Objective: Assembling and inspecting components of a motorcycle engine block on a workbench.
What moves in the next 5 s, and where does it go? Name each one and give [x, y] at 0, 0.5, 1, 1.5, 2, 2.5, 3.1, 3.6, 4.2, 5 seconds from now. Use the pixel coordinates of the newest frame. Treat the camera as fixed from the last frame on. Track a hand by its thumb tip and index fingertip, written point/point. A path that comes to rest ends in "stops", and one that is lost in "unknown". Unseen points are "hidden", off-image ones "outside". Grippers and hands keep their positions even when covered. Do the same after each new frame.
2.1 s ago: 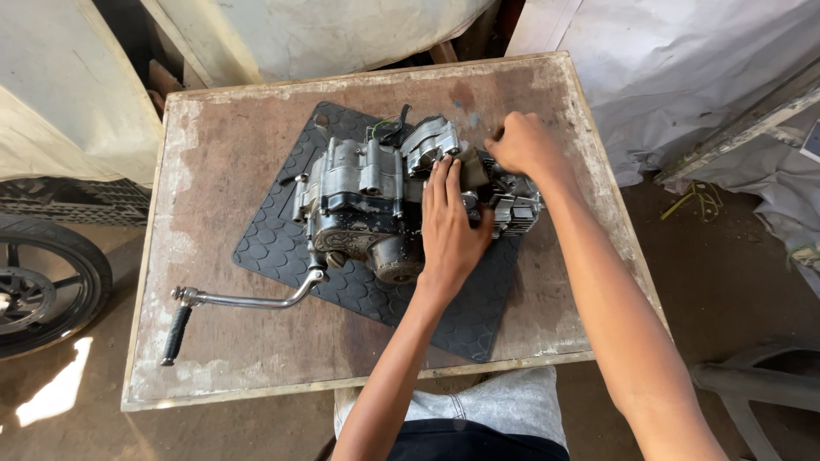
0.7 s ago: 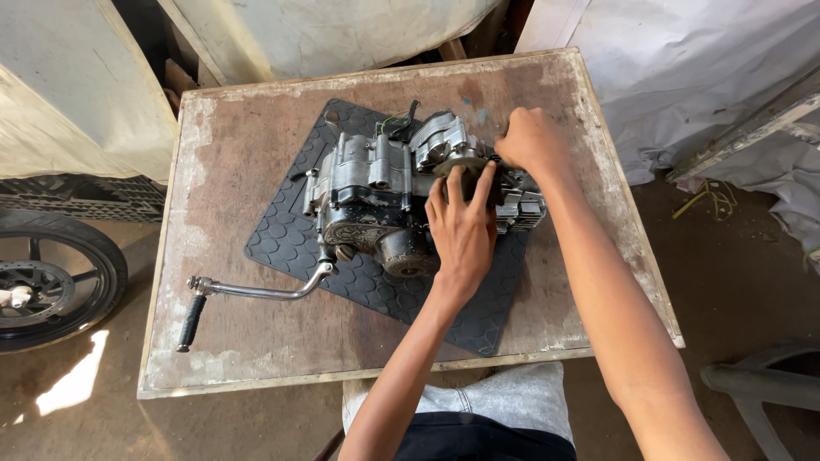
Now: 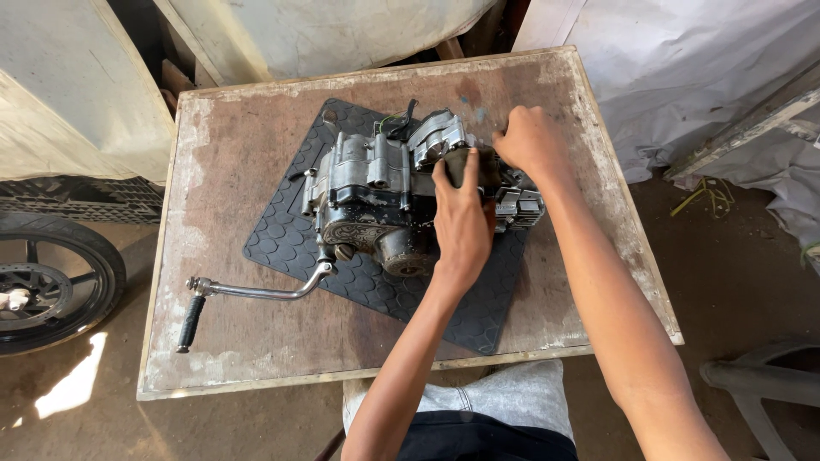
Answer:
olive-brown scouring pad: [464, 168] [462, 167] [463, 168] [442, 180] [461, 176] [381, 143] [365, 102] [392, 155] [410, 169] [397, 142]
left hand: [486, 206]/[471, 152] [484, 202]/[474, 148] [497, 208]/[484, 157] [495, 189]/[432, 169] [478, 207]/[462, 156] [407, 180]/[404, 146] [358, 120]/[353, 83] [432, 199]/[395, 159] [438, 210]/[412, 173] [437, 167]/[414, 136]

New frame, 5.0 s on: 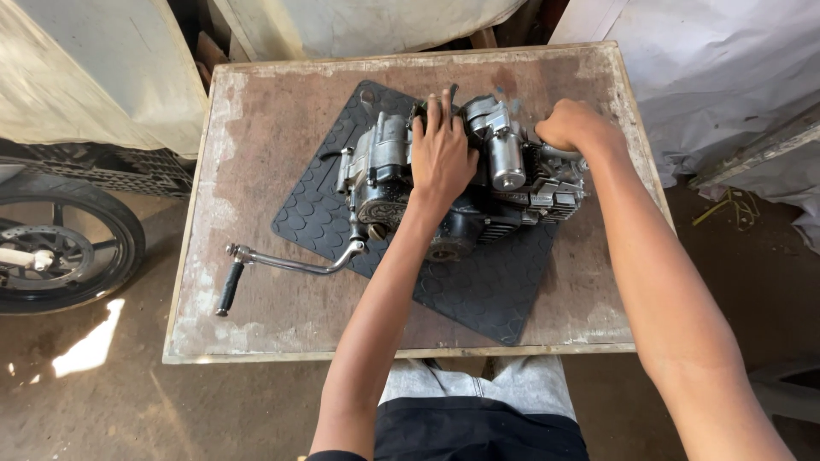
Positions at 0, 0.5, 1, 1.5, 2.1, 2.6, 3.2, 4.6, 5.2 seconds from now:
olive-brown scouring pad: [434, 123] [440, 142] [438, 131] [441, 166] [450, 160] [449, 164] stops
left hand: [473, 150]/[452, 118] [468, 175]/[447, 145] [458, 157]/[448, 125] [485, 200]/[465, 165] [507, 210]/[478, 163] [502, 218]/[477, 165] [506, 224]/[485, 170] [477, 204]/[462, 171] [473, 201]/[463, 163]

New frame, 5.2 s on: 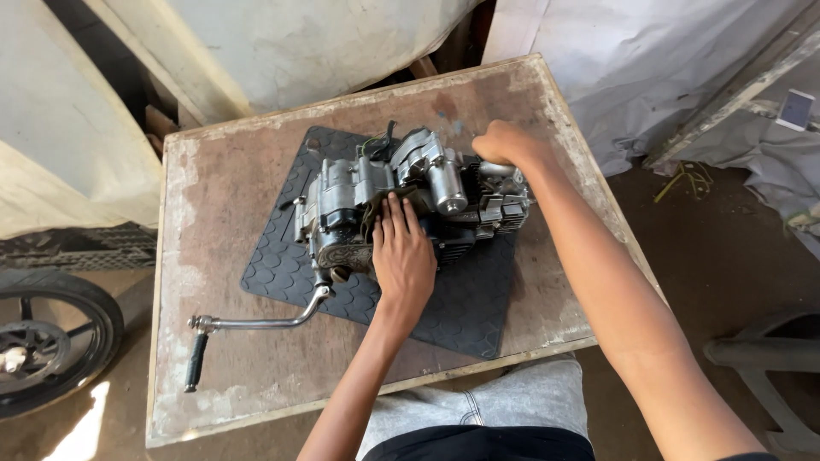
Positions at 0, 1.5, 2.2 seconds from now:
left hand: [422, 233]/[404, 199] [422, 218]/[394, 187] [426, 221]/[393, 186]

